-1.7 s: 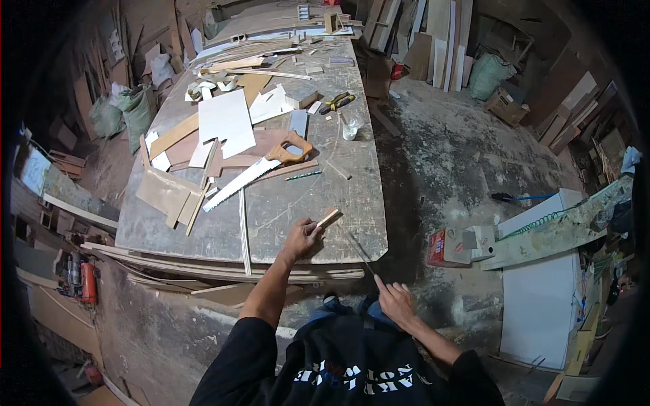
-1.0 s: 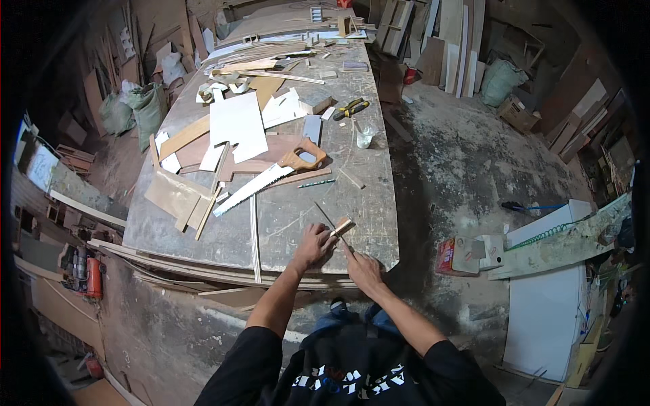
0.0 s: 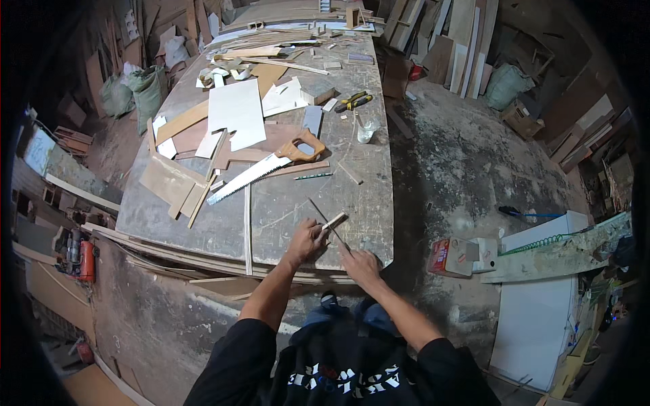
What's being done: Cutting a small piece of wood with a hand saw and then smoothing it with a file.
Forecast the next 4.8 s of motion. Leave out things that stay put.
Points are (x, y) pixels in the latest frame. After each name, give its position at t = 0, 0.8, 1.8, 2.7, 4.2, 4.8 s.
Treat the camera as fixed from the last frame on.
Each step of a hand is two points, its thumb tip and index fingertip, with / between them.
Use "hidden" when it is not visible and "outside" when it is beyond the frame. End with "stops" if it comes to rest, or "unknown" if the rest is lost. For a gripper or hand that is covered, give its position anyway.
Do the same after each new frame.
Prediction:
metal file with dark handle: (328, 222) (330, 226) (317, 208) (366, 223) (356, 194) (356, 194)
long narrow wood strip: (333, 222) (333, 223) (334, 223) (314, 229) (370, 204) (352, 222)
left hand: (325, 234)/(320, 236) (326, 232)/(320, 236) (326, 235)/(321, 237) (317, 229)/(314, 226) (375, 218)/(367, 202) (357, 239)/(350, 218)
right hand: (349, 259)/(343, 244) (349, 261)/(342, 245) (341, 251)/(336, 234) (366, 259)/(365, 241) (386, 216)/(382, 200) (368, 236)/(360, 219)

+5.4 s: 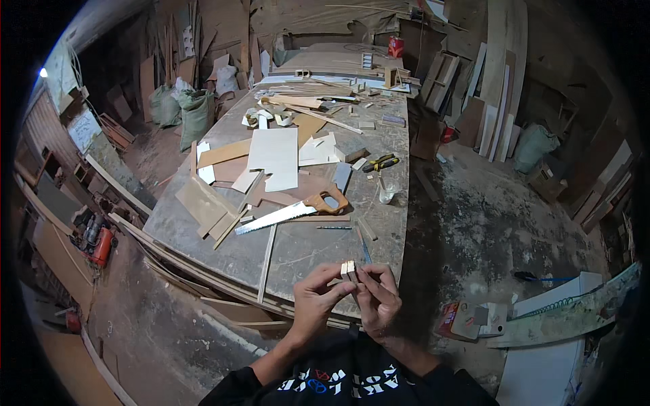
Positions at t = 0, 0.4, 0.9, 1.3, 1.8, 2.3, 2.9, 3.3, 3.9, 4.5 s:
left hand: (351, 287)/(349, 267) (352, 288)/(351, 271) (349, 289)/(352, 276) (355, 291)/(355, 275) (356, 286)/(357, 273) (357, 292)/(358, 277) (359, 295)/(359, 279) (359, 295)/(360, 281) (358, 297)/(359, 281) (352, 286)/(352, 270)
right hand: (358, 287)/(356, 270) (358, 288)/(354, 272) (357, 292)/(354, 277) (357, 292)/(355, 278) (359, 287)/(358, 272) (362, 293)/(360, 277) (365, 294)/(362, 280) (364, 298)/(361, 284) (360, 295)/(358, 283) (358, 291)/(353, 270)

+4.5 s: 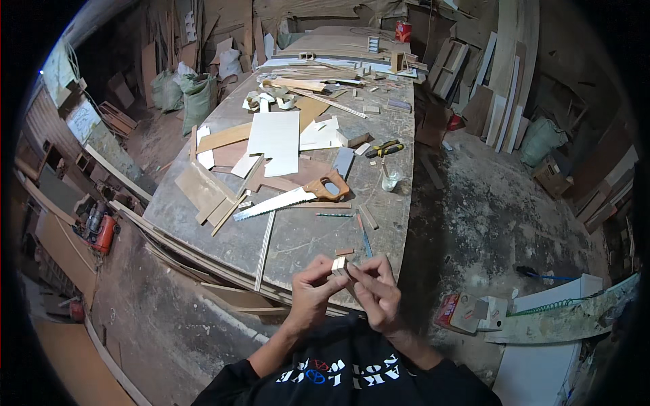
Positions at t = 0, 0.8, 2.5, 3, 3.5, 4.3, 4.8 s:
metal file with dark handle: (365, 238) (365, 238) (365, 238) (365, 238) (365, 238) (389, 221) (407, 299)
long narrow wood strip: (342, 268) (380, 277) (388, 303) (383, 304) (383, 304) (398, 306) (399, 305)
left hand: (347, 281)/(348, 264) (377, 278)/(382, 266) (382, 283)/(383, 276) (382, 277)/(380, 263) (376, 277)/(372, 261) (380, 278)/(377, 260) (384, 285)/(385, 279)
right hand: (354, 287)/(348, 266) (383, 285)/(378, 290) (390, 304)/(393, 310) (382, 305)/(389, 309) (383, 306)/(391, 309) (387, 249)/(391, 247) (404, 322)/(408, 322)

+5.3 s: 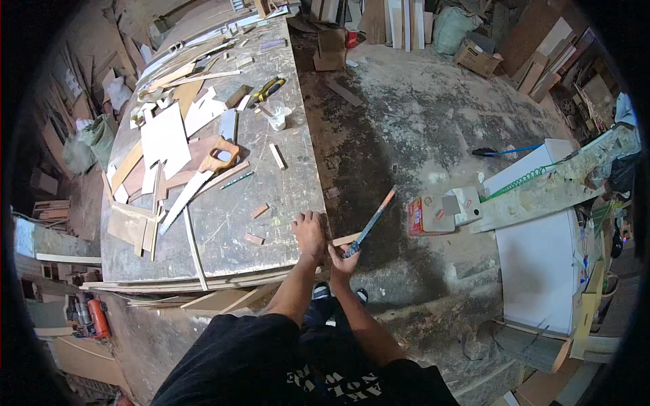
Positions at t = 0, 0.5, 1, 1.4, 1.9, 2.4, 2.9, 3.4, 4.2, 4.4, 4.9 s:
metal file with dark handle: (370, 223) (375, 221) (360, 221) (340, 230) (334, 226) (330, 222) (330, 216) (337, 252) (340, 236) (335, 236) (334, 233)
left hand: (320, 223)/(317, 218) (323, 216)/(317, 205) (321, 216)/(314, 200) (321, 215)/(317, 203) (320, 214)/(314, 202) (320, 216)/(314, 207) stops
right hand: (330, 246)/(346, 241) (338, 241)/(350, 239) (346, 258)/(352, 257) (341, 268)/(346, 265) (338, 263)/(341, 260) (336, 256)/(339, 253) (333, 254)/(337, 252) (338, 280)/(342, 279) (333, 270)/(339, 272) (331, 268)/(336, 270) (332, 263)/(338, 263)

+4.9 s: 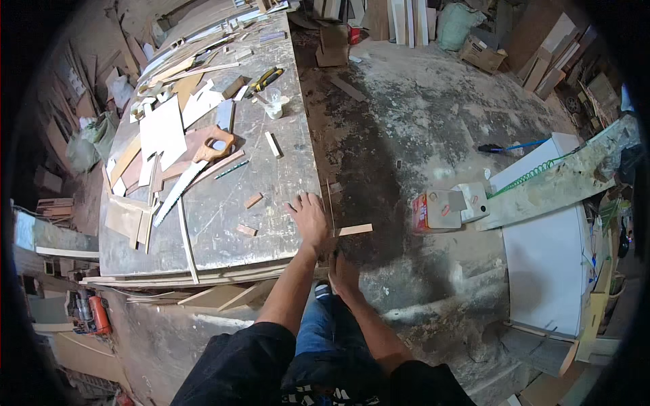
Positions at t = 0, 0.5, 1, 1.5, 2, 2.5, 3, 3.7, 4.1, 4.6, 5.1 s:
metal file with dark handle: (332, 225) (331, 215) (338, 267) (360, 259) (338, 238) (331, 219) (332, 237) (335, 239) (337, 243) (384, 227) (382, 189)
long narrow wood strip: (352, 230) (352, 231) (351, 231) (351, 229) (353, 229) (354, 232) (354, 235) (354, 236) (355, 240) (355, 234) (341, 222)
left hand: (317, 205)/(313, 199) (319, 205)/(315, 201) (319, 208)/(314, 202) (319, 208)/(314, 202) (318, 205)/(313, 201) (320, 210)/(315, 205) (319, 213)/(314, 205) (317, 211)/(313, 205) (320, 209)/(314, 204) (317, 209)/(315, 203) (299, 213)/(294, 205)
right hand: (331, 257)/(337, 258) (331, 243)/(335, 242) (341, 300)/(343, 294) (360, 302)/(362, 299) (351, 288)/(351, 255) (337, 248)/(341, 229) (332, 267)/(336, 240) (338, 274)/(341, 249) (331, 281)/(338, 260) (366, 279)/(380, 263) (348, 216)/(358, 215)

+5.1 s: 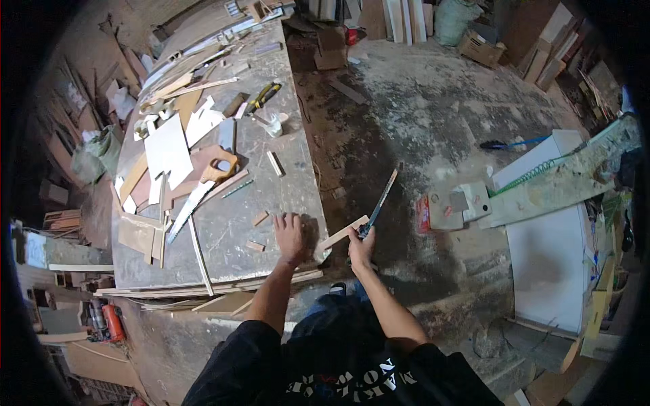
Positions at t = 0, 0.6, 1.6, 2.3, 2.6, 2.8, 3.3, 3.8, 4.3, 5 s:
metal file with dark handle: (381, 201) (320, 181) (352, 192) (340, 231) (338, 225) (339, 229) (342, 223) (339, 219) (342, 226) (343, 234)
left hand: (303, 227)/(298, 220) (316, 213)/(320, 216) (309, 223)/(305, 212) (322, 218)/(310, 202) stops
right hand: (350, 228)/(359, 226) (338, 222)/(341, 209) (351, 232)/(359, 228) (344, 266)/(347, 266) (340, 259)/(345, 259) (340, 255)/(344, 253) (339, 245)/(344, 241) (337, 245)/(343, 241) (336, 235)/(338, 230) (340, 250)/(341, 251)

